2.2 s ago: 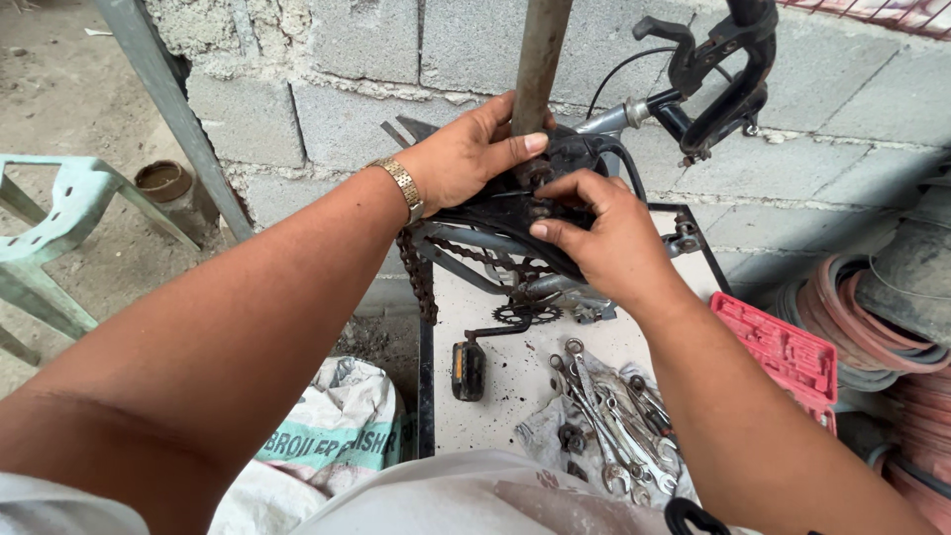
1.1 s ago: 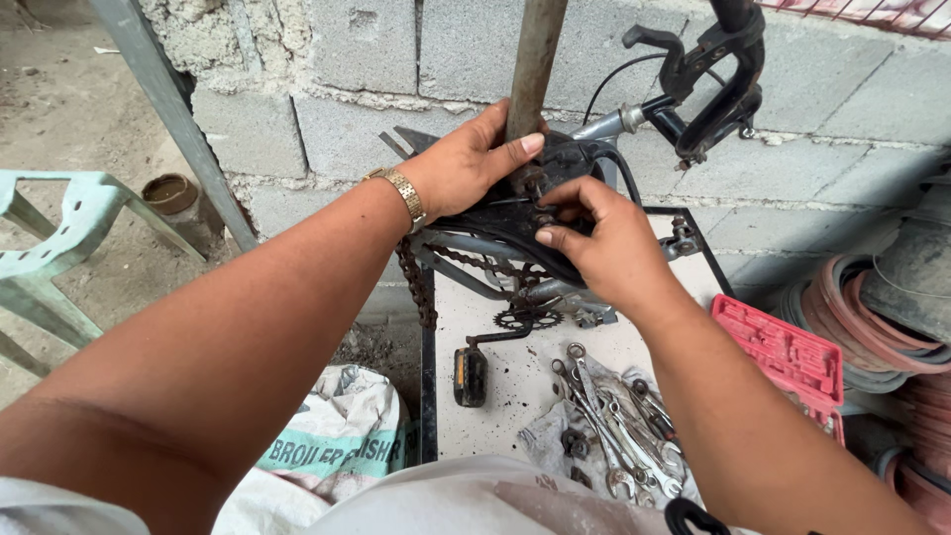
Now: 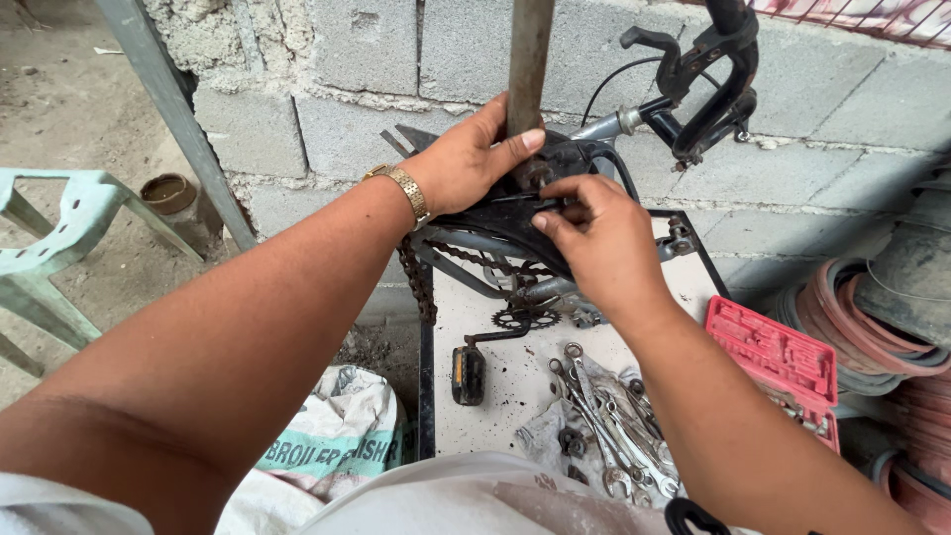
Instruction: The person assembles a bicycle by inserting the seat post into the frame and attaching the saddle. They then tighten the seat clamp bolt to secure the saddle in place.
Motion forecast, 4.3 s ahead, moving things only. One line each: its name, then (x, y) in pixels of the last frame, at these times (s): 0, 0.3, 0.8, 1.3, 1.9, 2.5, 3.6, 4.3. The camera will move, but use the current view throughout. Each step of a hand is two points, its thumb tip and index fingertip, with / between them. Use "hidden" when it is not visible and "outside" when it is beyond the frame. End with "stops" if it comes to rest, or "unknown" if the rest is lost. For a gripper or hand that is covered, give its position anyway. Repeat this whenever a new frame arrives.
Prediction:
metal seat post with clamp: (529, 68) (543, 68) (540, 66) (533, 64) (543, 65) (550, 65) (542, 58) (539, 58)
round metal clamp washer: (553, 205) (546, 206) (541, 202) (539, 197) (537, 191) stops
left hand: (541, 140)/(536, 112) (546, 144)/(536, 111) (545, 139)/(537, 103) (550, 156)/(532, 148) (558, 150)/(541, 139) (562, 146)/(550, 138) (558, 142)/(539, 139) (553, 147)/(538, 137)

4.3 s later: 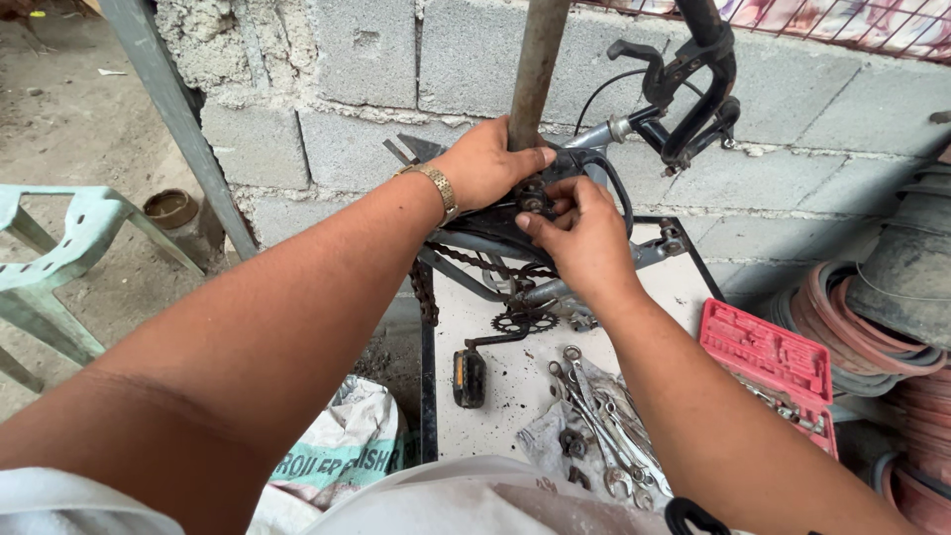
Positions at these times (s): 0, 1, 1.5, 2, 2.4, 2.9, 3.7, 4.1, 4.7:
metal seat post with clamp: (536, 74) (509, 123) (509, 115) (514, 111) (515, 103) (512, 89) (496, 82) (507, 77) (525, 56)
black bicycle saddle: (510, 221) (545, 206) (545, 202) (548, 203) (547, 203) (545, 206) (549, 201) (549, 206) (529, 219)
round metal clamp washer: (530, 202) (526, 196) (525, 193) (527, 195) (525, 195) (528, 197) (532, 177) (542, 177) (551, 186)
round metal clamp washer: (578, 477) (578, 477) (581, 446) (574, 364) (509, 357) (663, 262) (735, 225) (684, 204) (617, 184)
left hand: (551, 158)/(536, 149) (537, 150)/(531, 142) (536, 147)/(530, 142) (539, 150)/(531, 142) (536, 148)/(528, 138) (541, 149)/(537, 145) (542, 126)/(545, 134) (559, 122)/(545, 132) (571, 130)/(556, 114)
right hand: (523, 223)/(552, 202) (592, 416)/(585, 420) (562, 464)/(577, 447) (574, 349)/(570, 344) (587, 287)/(599, 286) (613, 249)/(634, 229) (624, 217)/(621, 199) (607, 186)/(596, 186) (538, 189)/(577, 178)

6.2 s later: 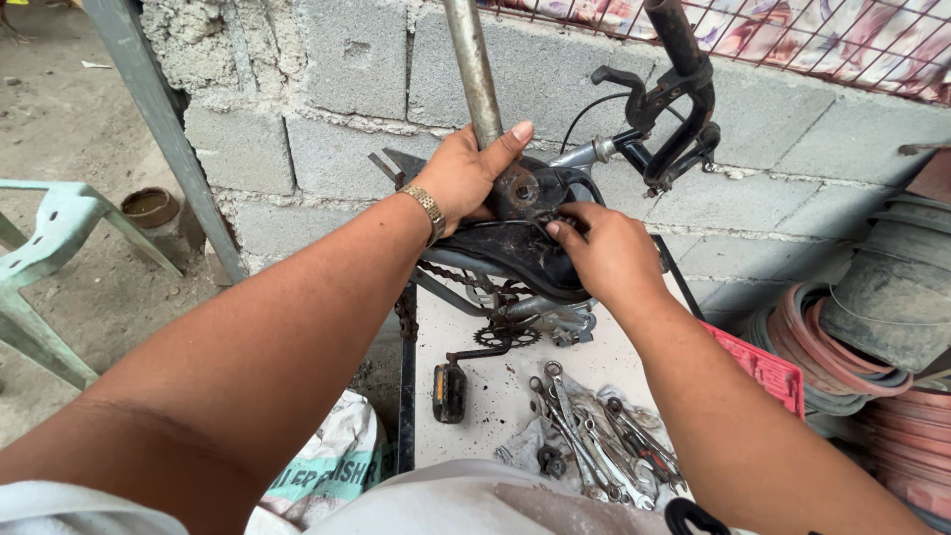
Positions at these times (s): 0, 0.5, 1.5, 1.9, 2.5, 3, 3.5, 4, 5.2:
metal seat post with clamp: (475, 77) (487, 78) (490, 72) (497, 80) (494, 79) (496, 81) (489, 84) (491, 85) (493, 91)
round metal clamp washer: (562, 221) (554, 219) (575, 198) (578, 191) (560, 194) (551, 193) stops
left hand: (529, 126)/(516, 151) (537, 147)/(519, 140) (527, 173)/(525, 136) (540, 175)/(539, 142) (536, 163)/(539, 149) (537, 166)/(540, 148) (539, 172)/(535, 146) (538, 199)/(533, 147) (542, 190)/(534, 151)
right hand: (551, 229)/(564, 212) (554, 227)/(556, 217) (574, 206)/(583, 190) (584, 194)/(588, 190) (563, 199)/(574, 194) (548, 206)/(559, 189) (549, 208)/(557, 185) (542, 213)/(550, 186) (542, 216)/(546, 180)

